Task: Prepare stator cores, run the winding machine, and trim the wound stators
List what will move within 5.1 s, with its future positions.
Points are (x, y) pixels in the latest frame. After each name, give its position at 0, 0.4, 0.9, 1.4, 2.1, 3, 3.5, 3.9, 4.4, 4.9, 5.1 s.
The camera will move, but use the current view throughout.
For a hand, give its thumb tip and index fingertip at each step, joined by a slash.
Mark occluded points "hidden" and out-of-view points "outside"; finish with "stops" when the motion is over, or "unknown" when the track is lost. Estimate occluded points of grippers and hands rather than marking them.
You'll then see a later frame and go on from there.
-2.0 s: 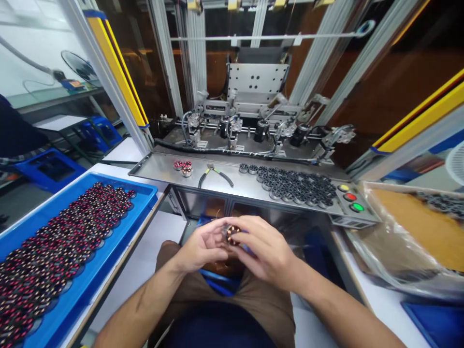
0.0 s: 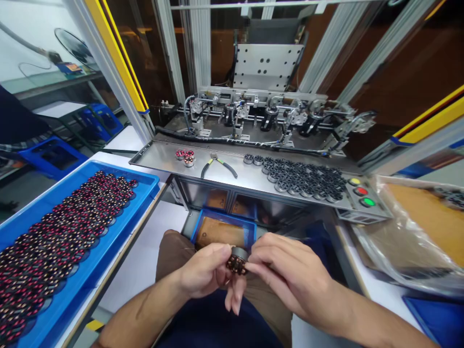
copper-wound stator: (237, 260) (235, 261) (242, 244) (240, 245) (230, 231) (244, 249) (231, 239) (231, 247) (204, 243) (183, 235) (186, 233)
green and black wire cutters: (217, 164) (217, 164) (217, 164) (217, 164) (217, 164) (217, 164) (217, 164) (217, 164) (217, 164) (216, 161) (229, 159)
left hand: (230, 243)/(248, 272) (213, 239)/(234, 236) (230, 262)/(227, 233) (237, 256)/(249, 241) (234, 251)/(228, 231) (237, 267)/(232, 228) (229, 246)/(237, 226) (232, 263)/(236, 235) (205, 255)/(207, 229) (186, 247)/(183, 231) (188, 244)/(186, 225)
right hand: (251, 265)/(252, 271) (254, 253)/(254, 265) (262, 243)/(263, 256) (262, 245)/(263, 258) (238, 246)/(238, 262) (242, 256)/(247, 239) (243, 260)/(247, 257) (243, 251)/(249, 264) (236, 196)/(239, 197) (210, 172)/(221, 160) (227, 165)/(231, 160)

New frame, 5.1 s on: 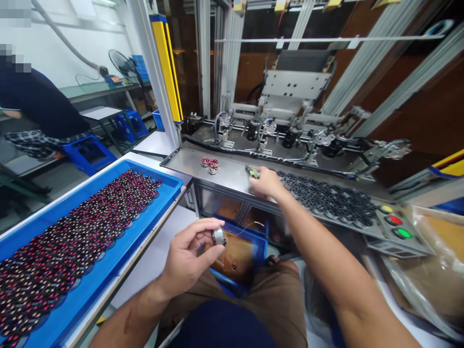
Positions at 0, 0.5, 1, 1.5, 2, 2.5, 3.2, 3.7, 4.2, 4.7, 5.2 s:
copper-wound stator: (218, 237) (233, 238) (241, 241) (242, 241) (240, 244) (239, 248) (242, 252) (244, 255) (246, 254) (241, 248) (241, 248)
green and black wire cutters: (253, 172) (259, 283) (264, 287) (259, 281) (260, 286) (259, 284) (262, 286) (261, 283) (267, 273) (279, 292) (272, 293)
left hand: (219, 248)/(219, 229) (233, 250)/(234, 232) (244, 251)/(243, 231) (245, 251)/(244, 231) (235, 248)/(241, 238) (235, 255)/(243, 244) unknown
right hand: (250, 177)/(253, 173) (260, 314)/(250, 277) (263, 308)/(255, 263) (258, 299)/(250, 259) (261, 302)/(253, 260) (261, 301)/(252, 260) (264, 304)/(256, 258) (262, 302)/(255, 257) (268, 292)/(260, 255) (277, 319)/(270, 273) (286, 339)/(269, 276)

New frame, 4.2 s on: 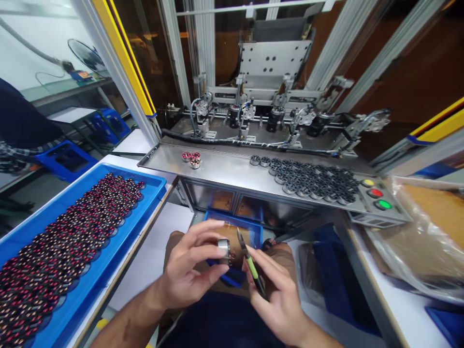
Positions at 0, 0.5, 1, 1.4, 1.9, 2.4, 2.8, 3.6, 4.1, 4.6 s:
copper-wound stator: (224, 251) (221, 244) (219, 246) (220, 249) (219, 249) (178, 250) (78, 264) (140, 189) hidden hidden
green and black wire cutters: (251, 265) (261, 284) (251, 289) (251, 286) (252, 285) (245, 199) (230, 157) (223, 161) stops
red-wound stator: (186, 157) (186, 157) (186, 157) (186, 157) (186, 157) (186, 157) (186, 157) (186, 157) (187, 157) (169, 177)
left hand: (220, 267)/(224, 254) (216, 254)/(224, 246) (212, 257)/(219, 251) (218, 259)/(218, 252) (215, 258)/(215, 252) (180, 263)/(171, 239) (91, 265)/(78, 247) (149, 189)/(145, 187) (187, 152)/(186, 148) (176, 183)/(164, 165)
right hand: (255, 282)/(243, 248) (263, 309)/(252, 266) (269, 330)/(246, 272) (268, 327)/(249, 269) (260, 323)/(236, 272) (244, 214)/(240, 190) (228, 168)/(232, 157) (225, 167)/(229, 162) (224, 169)/(227, 162) (219, 168)/(222, 161)

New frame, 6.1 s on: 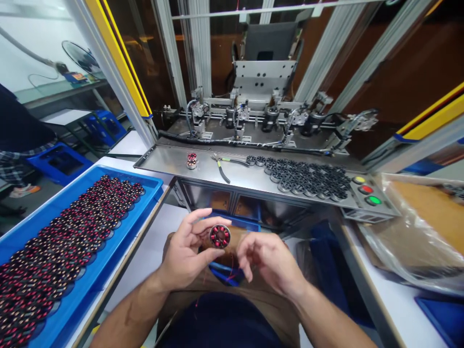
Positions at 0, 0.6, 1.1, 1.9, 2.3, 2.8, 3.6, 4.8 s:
red-wound stator: (220, 237) (220, 242) (225, 246) (223, 248) (224, 252) (223, 251) (215, 252) (213, 257)
left hand: (221, 251)/(210, 213) (223, 260)/(209, 214) (224, 263)/(218, 224) (228, 260)/(224, 230) (226, 263)/(228, 238) (229, 268)/(222, 237) (226, 287)/(216, 257) (222, 294)/(212, 253)
right hand: (246, 255)/(235, 261) (235, 281)/(243, 283) (242, 246)/(247, 256) (237, 255)/(240, 257) (233, 254)/(237, 255) (228, 249)/(235, 257) (226, 255)/(233, 264) (225, 261)/(229, 269)

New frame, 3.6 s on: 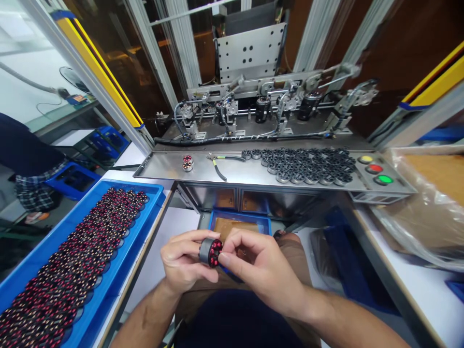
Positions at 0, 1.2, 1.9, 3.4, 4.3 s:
red-wound stator: (211, 252) (209, 257) (205, 254) (217, 246) (213, 236)
left hand: (220, 287)/(211, 258) (216, 295)/(206, 254) (211, 291)/(201, 260) (225, 260)/(218, 235) (221, 250)/(210, 223)
right hand: (218, 255)/(226, 264) (218, 260)/(222, 268) (220, 258)/(225, 269) (235, 238)/(233, 244) (230, 253)/(233, 246)

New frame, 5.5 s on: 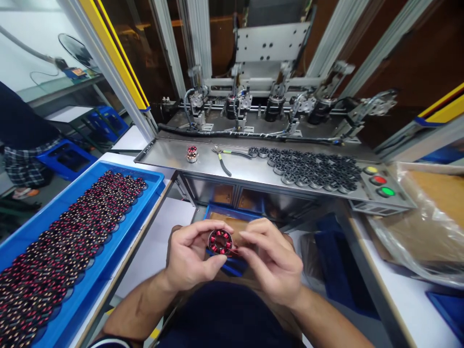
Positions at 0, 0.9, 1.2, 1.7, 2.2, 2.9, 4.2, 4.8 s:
red-wound stator: (220, 243) (226, 245) (231, 247) (231, 248) (234, 237) (236, 245) (236, 249) (237, 255)
left hand: (229, 259)/(225, 227) (234, 262)/(232, 228) (237, 265)/(238, 232) (244, 270)/(229, 235) (228, 259)/(233, 227) (236, 263)/(230, 225) (238, 271)/(235, 233) (231, 271)/(238, 241)
right hand: (242, 247)/(239, 236) (239, 268)/(239, 239) (238, 265)/(233, 264) (251, 253)/(245, 254) (250, 241)/(246, 245) (247, 232)/(243, 251) (243, 238)/(240, 255) (248, 240)/(245, 257)

